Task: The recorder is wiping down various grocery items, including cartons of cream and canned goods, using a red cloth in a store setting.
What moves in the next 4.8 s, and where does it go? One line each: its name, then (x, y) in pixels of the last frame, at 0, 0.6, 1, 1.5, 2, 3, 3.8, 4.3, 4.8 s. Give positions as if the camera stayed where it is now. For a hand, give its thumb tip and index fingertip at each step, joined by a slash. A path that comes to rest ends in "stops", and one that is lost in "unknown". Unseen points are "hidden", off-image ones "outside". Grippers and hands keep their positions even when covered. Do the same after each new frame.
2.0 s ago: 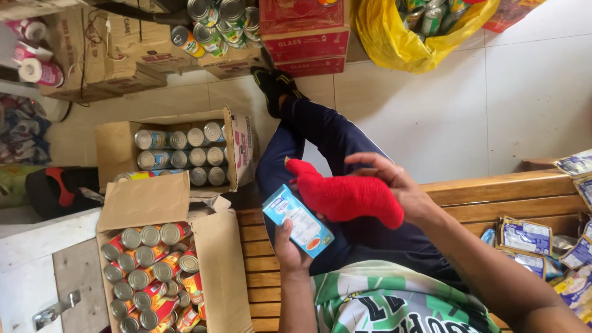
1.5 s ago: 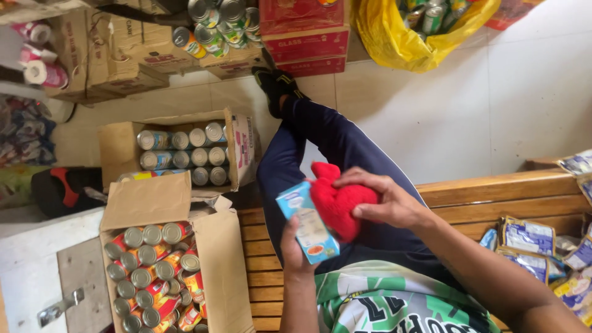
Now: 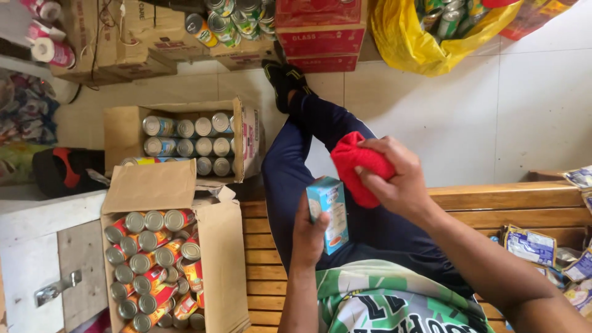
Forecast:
red cloth: (361, 168) (348, 210) (361, 196) (368, 187) (365, 205) (369, 205) (396, 198) (410, 189) (415, 184)
blue Nestle cream carton: (329, 214) (316, 218) (326, 202) (332, 209) (321, 205) (333, 201) (352, 206) (362, 209) (363, 202)
left hand: (330, 212)/(322, 178) (345, 213)/(324, 176) (346, 219)/(322, 179) (351, 226)/(328, 188) (339, 224)/(319, 184) (333, 215)/(321, 192) (333, 233)/(330, 225) (344, 236)/(338, 240) (353, 247)/(340, 237)
right hand: (356, 172)/(356, 149) (343, 206)/(342, 187) (349, 194)/(344, 172) (364, 179)/(357, 161) (365, 198)/(353, 183) (363, 227)/(356, 183) (380, 216)/(372, 185) (373, 215)/(386, 193) (374, 209)/(387, 191)

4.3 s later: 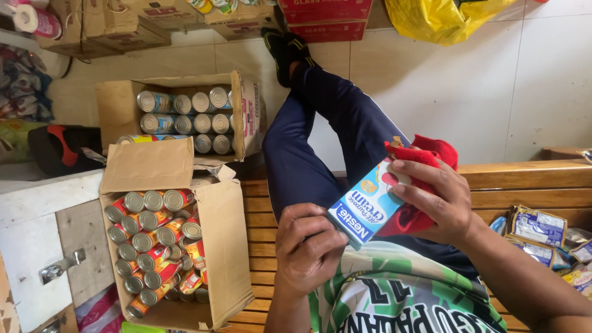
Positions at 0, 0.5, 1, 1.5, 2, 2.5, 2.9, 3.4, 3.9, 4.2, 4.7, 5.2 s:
red cloth: (421, 180) (426, 175) (427, 175) (369, 199) (364, 207) (370, 185) (375, 156) (359, 178) (358, 184) (342, 212) (348, 186) (370, 159)
blue Nestle cream carton: (368, 203) (369, 195) (367, 193) (332, 184) (321, 186) (332, 195) (338, 203) (324, 195) (302, 183) (302, 184) (313, 190) (322, 200)
left hand: (348, 231)/(342, 237) (358, 245)/(344, 235) (362, 229)/(339, 231) (341, 208)/(310, 162) (305, 189)/(311, 163) (304, 187)/(343, 180) (312, 188)/(340, 183) (291, 180)/(325, 174) (275, 175)/(300, 165) (281, 176)/(305, 163) (302, 182)/(312, 175) (310, 192)/(320, 181)
right hand: (379, 206)/(394, 185) (380, 200)/(396, 183) (380, 201)/(392, 186) (361, 207)/(364, 170) (357, 219)/(370, 174) (361, 197)/(374, 169) (363, 163)/(378, 142) (360, 192)/(364, 169) (357, 195)/(364, 182) (342, 214)/(348, 198) (344, 190)/(351, 169) (363, 150)/(368, 129)

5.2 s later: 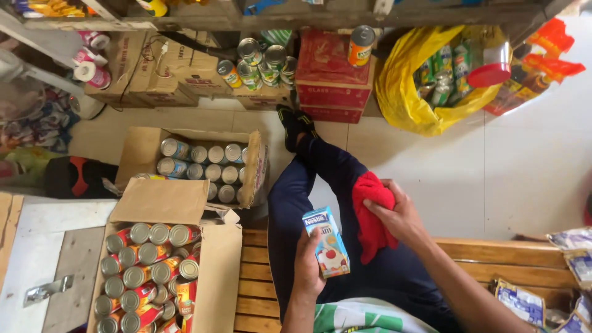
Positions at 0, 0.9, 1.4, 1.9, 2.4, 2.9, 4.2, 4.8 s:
red cloth: (372, 213) (392, 257) (394, 234) (344, 136) (296, 101) (291, 98) (323, 124) (338, 148)
blue Nestle cream carton: (327, 242) (316, 286) (330, 228) (290, 72) outside outside outside outside
left hand: (317, 233)/(326, 225) (316, 274)/(316, 257) (330, 227)/(323, 205) (297, 93)/(287, 76) outside (288, 4)/outside (318, 88)/(316, 83) (326, 96)/(321, 95)
right hand: (367, 203)/(372, 187) (389, 238)/(387, 222) (393, 216)/(390, 201) (336, 125)/(339, 116) (293, 101)/(293, 88) (293, 105)/(294, 88) (312, 113)/(320, 109) (329, 132)/(331, 122)

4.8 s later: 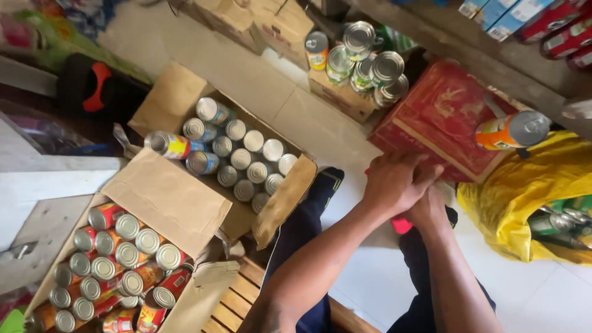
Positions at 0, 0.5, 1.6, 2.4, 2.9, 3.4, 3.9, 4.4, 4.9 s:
red cloth: (400, 222) (376, 179) (368, 182) (386, 159) (471, 152) (446, 129) (448, 123) (423, 128) (433, 127)
Doreen can with light blue label: (202, 163) (202, 163) (195, 166) (215, 131) (426, 113) (438, 107) (449, 102) (448, 97) (438, 101)
left hand: (435, 174)/(425, 158) (440, 173)/(435, 157) (218, 157)/(204, 150) (227, 122)/(214, 127) (397, 99)/(401, 93) (409, 86)/(414, 88) (425, 86)/(427, 84) (415, 81)/(413, 83) (403, 81)/(416, 100)
right hand: (400, 195)/(411, 180) (400, 191)/(410, 183) (366, 185)/(374, 161) (383, 163)/(402, 136) (469, 145)/(499, 131) (438, 131)/(475, 109) (425, 136)/(440, 116) (412, 145)/(419, 127) (416, 143)/(424, 128)

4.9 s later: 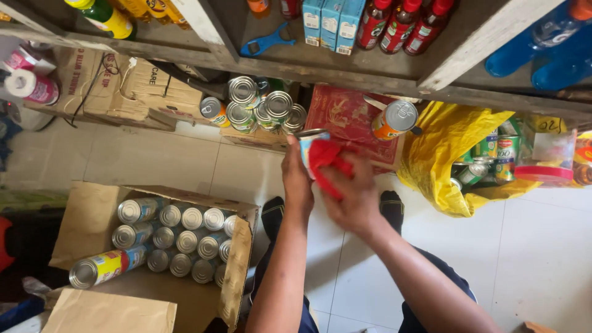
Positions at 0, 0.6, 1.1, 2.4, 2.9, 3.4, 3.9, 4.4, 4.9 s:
red cloth: (328, 165) (319, 178) (340, 163) outside outside outside outside outside outside
Doreen can with light blue label: (313, 150) (316, 150) (315, 156) outside outside outside outside outside outside
left hand: (288, 135)/(309, 143) (289, 140)/(309, 148) (291, 137)/(312, 147) outside outside outside outside outside outside
right hand: (323, 182)/(321, 169) (313, 194)/(310, 181) (329, 176)/(335, 155) outside outside outside outside outside outside

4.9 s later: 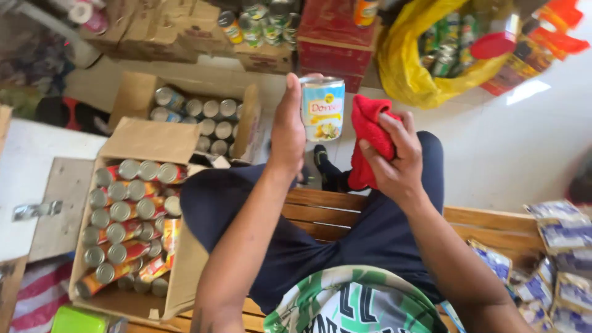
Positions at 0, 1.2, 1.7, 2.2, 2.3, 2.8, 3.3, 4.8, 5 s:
red cloth: (372, 137) (375, 32) (342, 2) (333, 18) (328, 36) (314, 37) (331, 7) outside (315, 20)
Doreen can with light blue label: (323, 109) (347, 36) (331, 12) (316, 8) (317, 11) (316, 15) (314, 8) (317, 18) (317, 11)
left hand: (290, 78)/(320, 75) (323, 0)/(349, 5) outside outside outside outside outside outside outside
right hand: (360, 143)/(370, 122) (364, 54)/(381, 23) (328, 26)/(334, 5) (324, 35)/(328, 14) (321, 52)/(321, 37) (309, 53)/(301, 42) (317, 33)/(313, 17) (328, 4)/outside (312, 36)/(298, 30)

